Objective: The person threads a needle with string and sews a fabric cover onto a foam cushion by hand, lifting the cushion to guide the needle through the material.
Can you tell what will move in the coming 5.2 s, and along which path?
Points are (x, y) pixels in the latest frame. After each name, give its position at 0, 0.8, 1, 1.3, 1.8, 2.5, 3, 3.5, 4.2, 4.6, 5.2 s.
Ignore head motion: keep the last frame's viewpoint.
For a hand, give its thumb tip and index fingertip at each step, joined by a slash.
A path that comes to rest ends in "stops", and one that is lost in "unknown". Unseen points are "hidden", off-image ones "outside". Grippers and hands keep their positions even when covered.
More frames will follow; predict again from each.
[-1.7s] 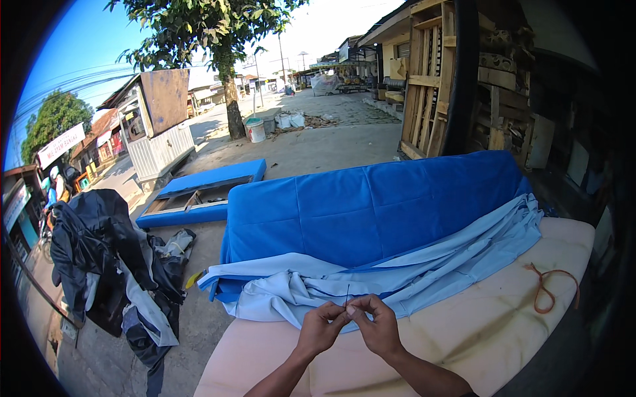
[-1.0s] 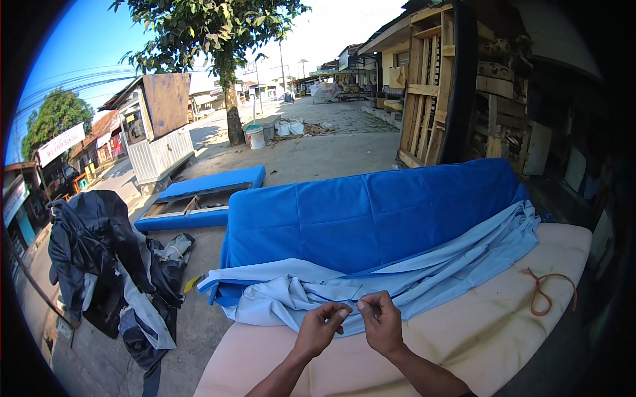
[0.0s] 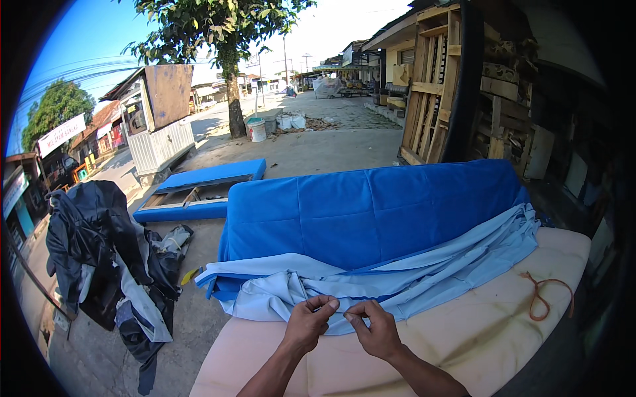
long metal needle: (326, 304) (335, 309) (333, 305) (332, 295) (350, 307) stops
thin string: (341, 313) (344, 310) (348, 309) (358, 300) stops
left hand: (337, 302)/(337, 304) (339, 305)/(340, 306) (338, 303)/(341, 304) (332, 301)/(340, 299) (352, 311)/(360, 308) stops
right hand: (351, 317)/(354, 316) (347, 318)/(349, 308) (353, 311)/(354, 307) (363, 306)/(365, 301) stops

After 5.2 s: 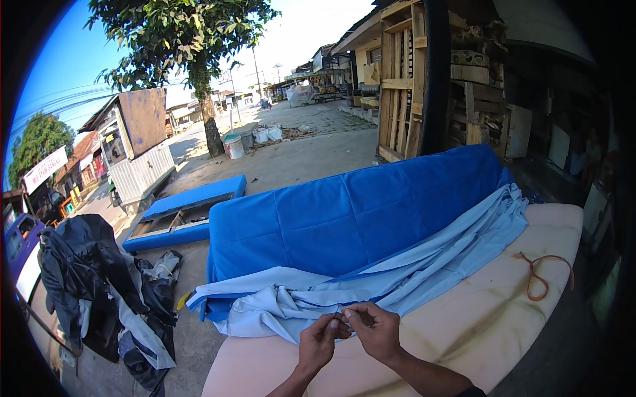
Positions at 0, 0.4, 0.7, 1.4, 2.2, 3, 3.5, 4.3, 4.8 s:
light blue fabric cover: (376, 280) (376, 280) (376, 280) (376, 280) (376, 280) (376, 280) (324, 291) stops
thin string: (343, 313) (343, 313) (343, 313) (342, 313) (358, 307) (337, 276) (318, 324) stops
left hand: (336, 320)/(344, 317) (335, 321)/(343, 317) (335, 322)/(342, 318) (335, 321)/(342, 317) (326, 319)/(329, 310) (302, 339)/(300, 330) (308, 347)/(310, 343) stops
right hand: (349, 314)/(348, 309) (349, 314)/(347, 309) (349, 313)/(347, 309) (350, 313)/(348, 310) (378, 284)/(374, 286) (336, 271)/(335, 276) (314, 305)/(314, 308) (319, 303)/(319, 308) (318, 305)/(319, 309)

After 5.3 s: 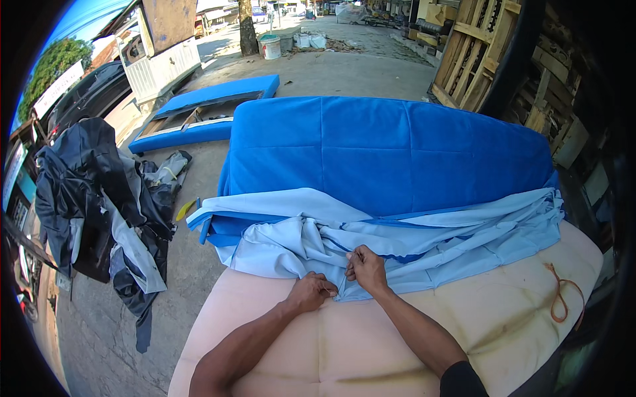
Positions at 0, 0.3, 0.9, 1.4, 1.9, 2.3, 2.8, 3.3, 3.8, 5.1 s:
long metal needle: (333, 296) (329, 304) (330, 303) (295, 336) (329, 332) (287, 361) (302, 332) (312, 328) hidden hidden
light blue fabric cover: (376, 241) (375, 244) (385, 243) (388, 244) (390, 247) (392, 246) (382, 242) stops
thin string: (345, 280) (335, 292) (337, 294) (319, 313) (336, 315) (316, 332) (321, 326) (322, 331) (368, 290) hidden
left hand: (333, 294)/(337, 295) (332, 290)/(333, 288) (326, 310)/(319, 313) (295, 346)/(284, 337) (320, 342)/(318, 341) (275, 374)/(278, 371) (289, 343)/(290, 342) (301, 338)/(302, 336) (301, 318)/(299, 311) (293, 326)/(292, 319)
right hand: (349, 254)/(351, 261) (339, 272)/(341, 279) (343, 269)/(344, 279) (345, 265)/(340, 276) (348, 271)/(343, 283) (351, 279)/(344, 293) (337, 315)/(336, 309) (336, 332)/(329, 319) (424, 253)/(424, 251) (325, 294)/(329, 294)

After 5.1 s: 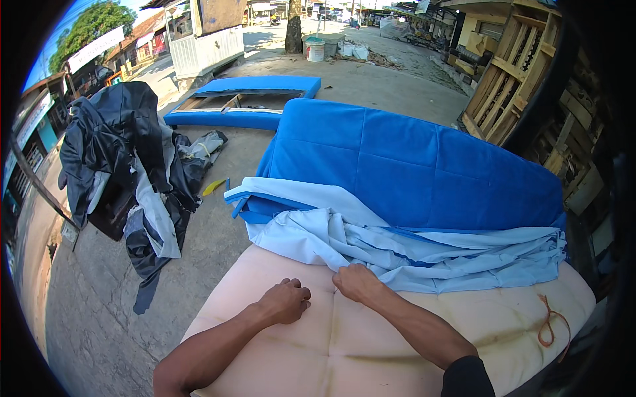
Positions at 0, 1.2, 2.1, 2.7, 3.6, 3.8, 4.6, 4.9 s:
long metal needle: hidden (331, 284) (257, 378) (284, 330) (315, 269) (309, 284) (142, 340) (201, 274)
light blue fabric cover: (383, 248) (383, 248) (383, 248) (383, 248) (383, 248) (383, 248) (383, 248) (416, 257)
pale pink foam cushion: (388, 337) (422, 253) (404, 286) (418, 287) (417, 250) (414, 252) (413, 338) (413, 338)
left hand: (307, 305)/(306, 299) (328, 287)/(320, 280) outside/(249, 396) (330, 294)/(331, 294) (335, 274)/(333, 276) (313, 301)/(312, 300) (123, 345)/(120, 331) (278, 206)/(283, 193)
right hand: (340, 282)/(344, 283) (476, 240)/(485, 216) (469, 310)/(474, 291) (462, 313)/(474, 293) (479, 239)/(486, 223) (483, 237)/(482, 220) (436, 393)/(422, 389) (448, 269)/(443, 262)

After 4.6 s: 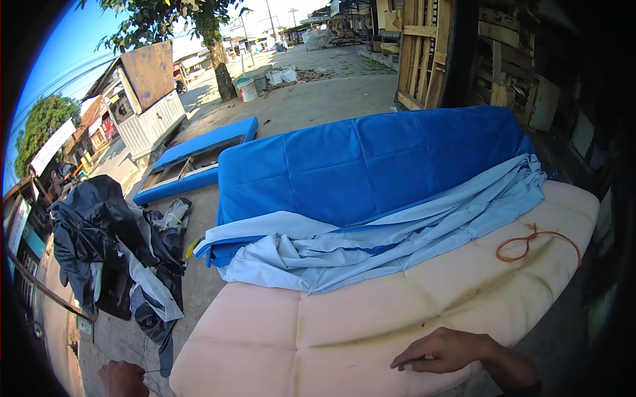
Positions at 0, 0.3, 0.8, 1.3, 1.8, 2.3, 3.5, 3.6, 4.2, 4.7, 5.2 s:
long metal needle: (152, 371) (181, 312) (233, 229) (219, 258) (206, 288) (195, 316) (451, 334) (484, 324) (245, 270) (258, 249) (269, 232)
light blue fabric cover: (383, 241) (378, 244) (359, 240) (367, 260) (358, 264) (337, 291) (388, 281) stops
thin string: hidden hidden hidden hidden hidden hidden (448, 337) (466, 349) (411, 293) (384, 256) (489, 186)
left hand: (138, 377)/(135, 368) (217, 245)/(219, 234) (233, 241)/(231, 241) (205, 310)/(203, 313) (217, 310)/(214, 311) (196, 325)/(194, 327) (446, 326)/(456, 302) (463, 345)/(467, 344) (287, 273)/(299, 285) (181, 253)/(188, 262) (176, 254)/(178, 264)
right hand: (411, 368)/(396, 366) (408, 245)/(402, 240) (410, 210)/(411, 211) (377, 209)/(389, 204) (333, 274)/(330, 262) (320, 341)/(321, 335) (456, 354)/(461, 346) (474, 367)/(478, 354) (498, 303)/(497, 297) (542, 231)/(537, 231) (578, 232)/(573, 233)

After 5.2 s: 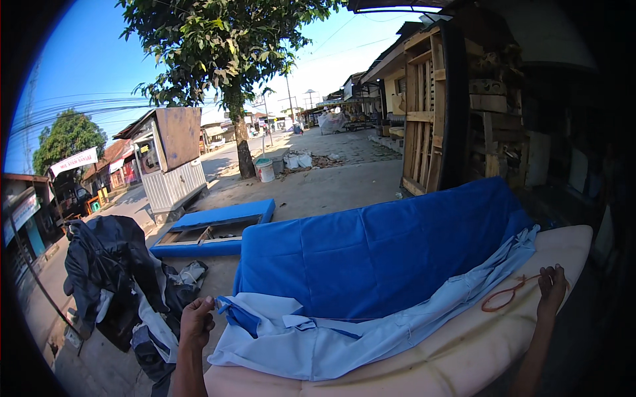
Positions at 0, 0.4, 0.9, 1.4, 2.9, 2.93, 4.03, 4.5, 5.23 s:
long metal needle: (292, 287) (297, 281) (323, 304) (318, 304) hidden hidden (329, 309) (331, 309) hidden
thin string: (449, 249) (494, 205) (328, 283) (328, 299) (328, 311) (328, 310) (341, 293) (343, 291) (367, 274)
left hand: (209, 298)/(209, 306) (293, 273)/(288, 278) (336, 304)/(335, 307) (328, 304)/(327, 307) (321, 301)/(324, 307) (320, 302)/(323, 307) (330, 306)/(338, 306) (332, 307)/(339, 306) (331, 313)/(333, 307)
right hand: (559, 265)/(554, 268) (500, 211)/(499, 218) (335, 289)/(338, 275) (338, 301)/(339, 303) (331, 318)/(331, 303) (331, 317)/(331, 304) (346, 300)/(347, 295) (350, 298)/(349, 293) (370, 279)/(367, 280)

